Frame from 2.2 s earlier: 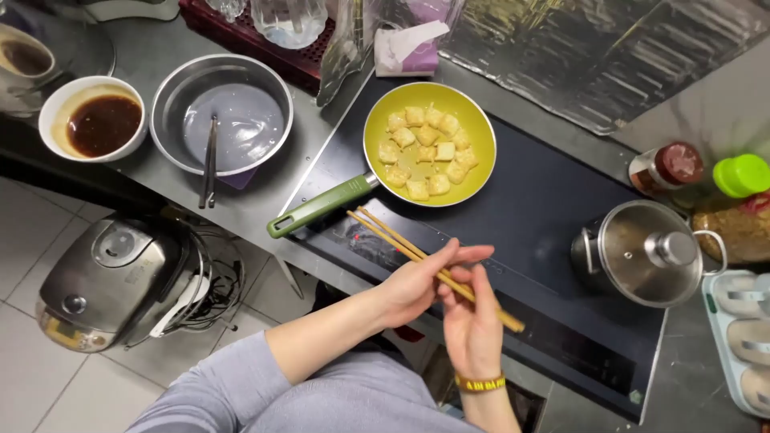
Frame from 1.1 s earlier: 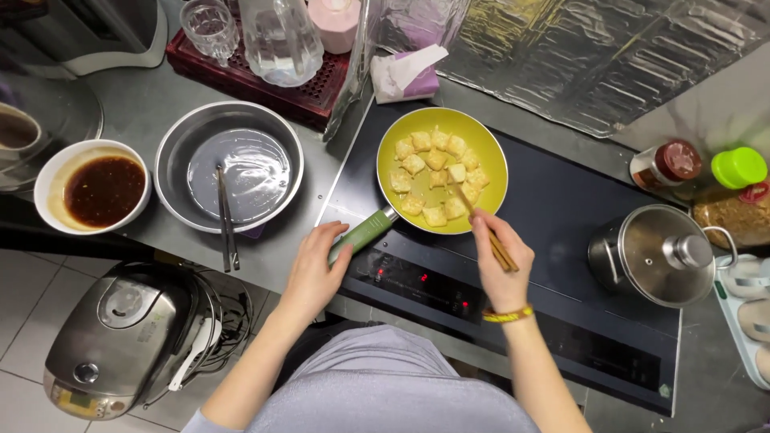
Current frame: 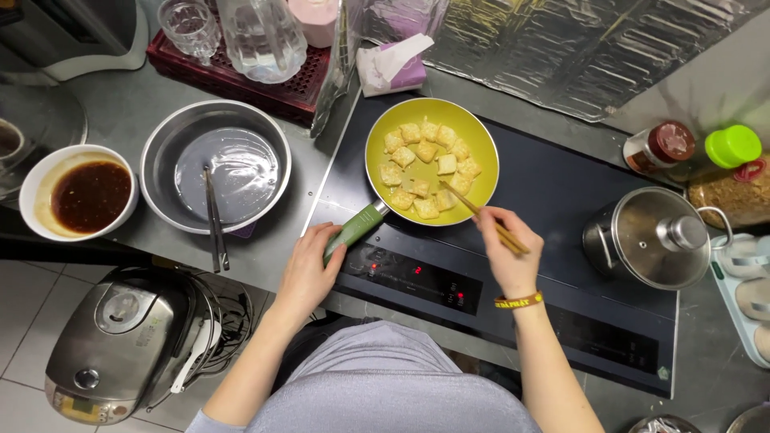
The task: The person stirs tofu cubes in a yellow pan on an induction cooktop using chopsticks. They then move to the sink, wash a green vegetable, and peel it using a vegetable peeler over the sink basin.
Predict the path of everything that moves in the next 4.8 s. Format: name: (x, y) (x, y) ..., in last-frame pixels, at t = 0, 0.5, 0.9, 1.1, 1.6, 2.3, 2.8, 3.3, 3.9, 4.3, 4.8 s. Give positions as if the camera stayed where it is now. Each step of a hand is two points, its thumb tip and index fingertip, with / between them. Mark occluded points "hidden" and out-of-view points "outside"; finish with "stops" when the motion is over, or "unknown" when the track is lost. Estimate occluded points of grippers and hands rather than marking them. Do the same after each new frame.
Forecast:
wooden chopsticks: (485, 219) (475, 208) (485, 198) (484, 198) (497, 181) (489, 193) (509, 185) (502, 190) (499, 181) (536, 180) (491, 176)
right hand: (483, 212)/(482, 210) (470, 210)/(467, 205) (479, 202)/(476, 200) (477, 202)/(473, 201) (491, 182)/(490, 179) (480, 195)/(477, 190) (506, 180)/(504, 177) (509, 177)/(498, 180) (493, 177)/(492, 176) (541, 165)/(530, 167) (488, 168)/(486, 167)

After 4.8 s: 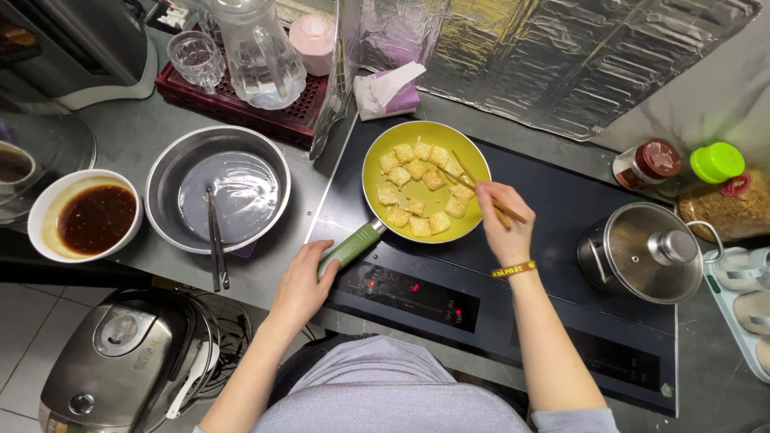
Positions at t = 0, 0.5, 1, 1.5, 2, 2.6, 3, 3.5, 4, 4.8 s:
wooden chopsticks: (484, 194) (486, 189) (486, 175) (468, 181) (454, 190) (461, 193) (436, 216) (434, 221) (435, 221) (429, 221)
left hand: (335, 260)/(332, 241) (333, 263)/(329, 244) (330, 263)/(327, 244) (332, 264)/(328, 245) (335, 263)/(331, 247) (339, 263)/(333, 247) (341, 272)/(331, 249) stops
right hand: (480, 186)/(478, 185) (481, 181)/(482, 183) (490, 169)/(487, 165) (466, 175)/(463, 172) (453, 182)/(454, 179) (470, 181)/(465, 181) (433, 222)/(428, 218) (432, 231)/(425, 226) (434, 229)/(429, 221) (424, 219)/(424, 216)

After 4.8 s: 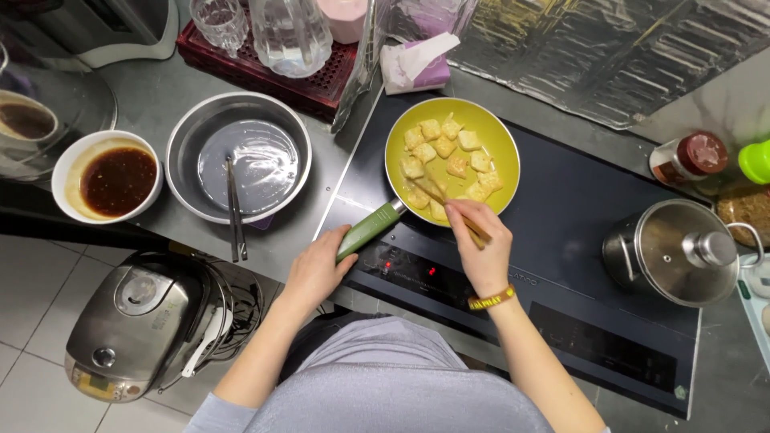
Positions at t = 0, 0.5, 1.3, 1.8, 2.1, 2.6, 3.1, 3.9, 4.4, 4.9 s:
wooden chopsticks: (451, 208) (452, 201) (468, 191) (465, 180) (462, 171) (480, 157) (511, 166) (513, 215) (493, 230) (482, 225)
right hand: (446, 206)/(446, 202) (446, 202)/(443, 196) (468, 186)/(464, 186) (459, 166)/(455, 168) (465, 165)/(459, 165) (482, 149)/(477, 147) (519, 166)/(515, 160) (523, 195)/(508, 201) (499, 213)/(487, 222) (500, 213)/(482, 218)

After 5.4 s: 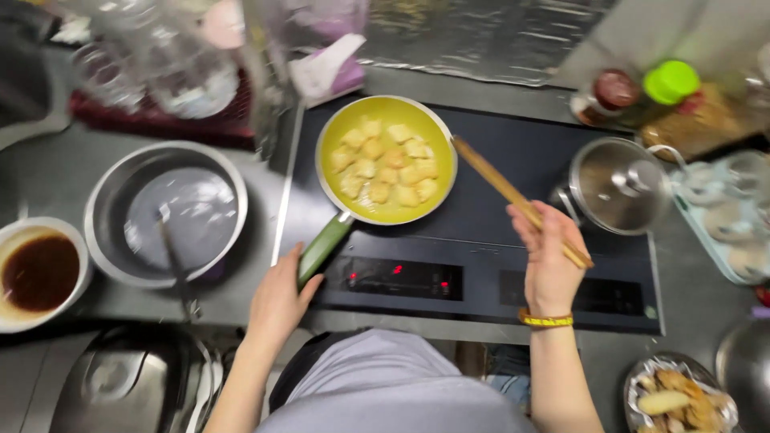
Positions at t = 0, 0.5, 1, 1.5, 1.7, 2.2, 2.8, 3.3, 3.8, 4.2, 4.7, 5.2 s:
wooden chopsticks: (522, 202) (571, 199) (589, 221) (589, 221) (589, 221) (589, 221) (589, 221) (589, 221) hidden hidden hidden hidden
left hand: (320, 277)/(300, 247) (381, 263)/(377, 231) (467, 308)/(470, 279) outside outside (462, 430)/(475, 390) (354, 306)/(364, 279) (387, 333)/(381, 324) outside outside outside outside
right hand: (551, 213)/(538, 206) (598, 228)/(589, 224) (556, 270)/(554, 261) outside outside outside outside outside outside outside outside outside

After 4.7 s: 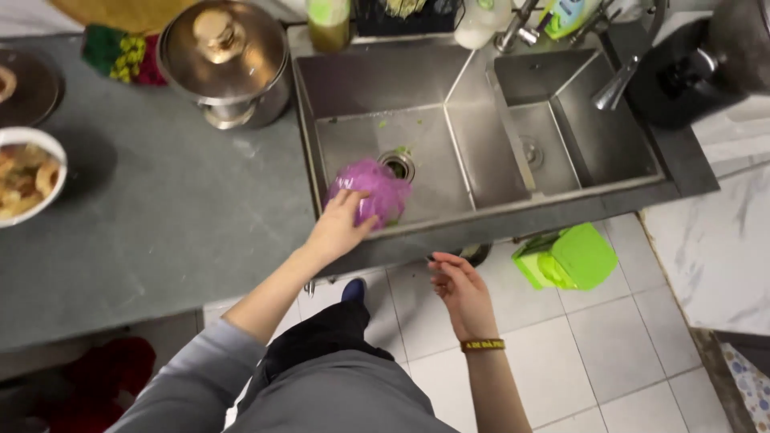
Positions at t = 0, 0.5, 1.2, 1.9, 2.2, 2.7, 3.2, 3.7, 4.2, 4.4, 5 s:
pink plastic bag: (369, 192) (426, 147) (405, 159) stops
green chayote: hidden (434, 232) (434, 232) (435, 220) (532, 146) (592, 201) (602, 194) (613, 185) (626, 175) stops
green chayote: hidden (411, 211) (411, 211) (407, 202) (416, 204) (496, 147) (676, 151) (657, 202) (683, 182) stops
green chayote: hidden (396, 226) (391, 237) (395, 216) (402, 216) (489, 190) (665, 188) (641, 184) (612, 142) stops
left hand: (375, 220)/(369, 195) (414, 139)/(413, 128) (399, 216)/(374, 210) (416, 224)/(392, 214) (420, 230)/(395, 218) (498, 177)/(460, 182) (664, 169)/(630, 180) (609, 185)/(594, 172) (475, 209)/(471, 203) (502, 244)/(501, 240) (489, 236)/(487, 234)
right hand: (444, 265)/(437, 257) (537, 246)/(530, 239) (450, 230)/(453, 232) (422, 232)/(428, 220) (527, 153)/(542, 142) (595, 195)/(594, 200) (650, 144)/(623, 159) (637, 193)/(645, 197) (608, 186)/(599, 182) (631, 195)/(621, 191) (749, 88)/(727, 82)

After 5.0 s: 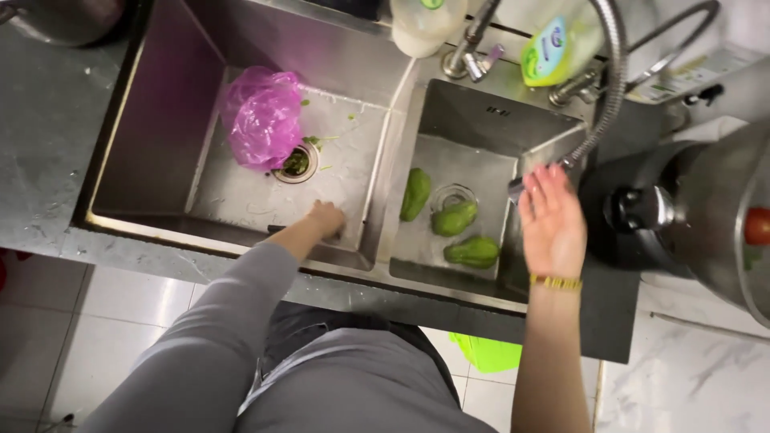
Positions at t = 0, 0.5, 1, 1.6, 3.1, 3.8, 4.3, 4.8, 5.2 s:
dark metal knife: (301, 233) (398, 151) (421, 230) stops
cream plastic grater-peeler: hidden hidden hidden hidden hidden (498, 257) (489, 249) (499, 244) (473, 218)
left hand: (338, 230)/(339, 227) (402, 154)/(409, 147) (428, 243)/(428, 200) (398, 221)/(377, 207) unknown
right hand: (561, 184)/(554, 167) (513, 218)/(512, 205) (536, 273)/(536, 258) (443, 225)/(443, 231) unknown

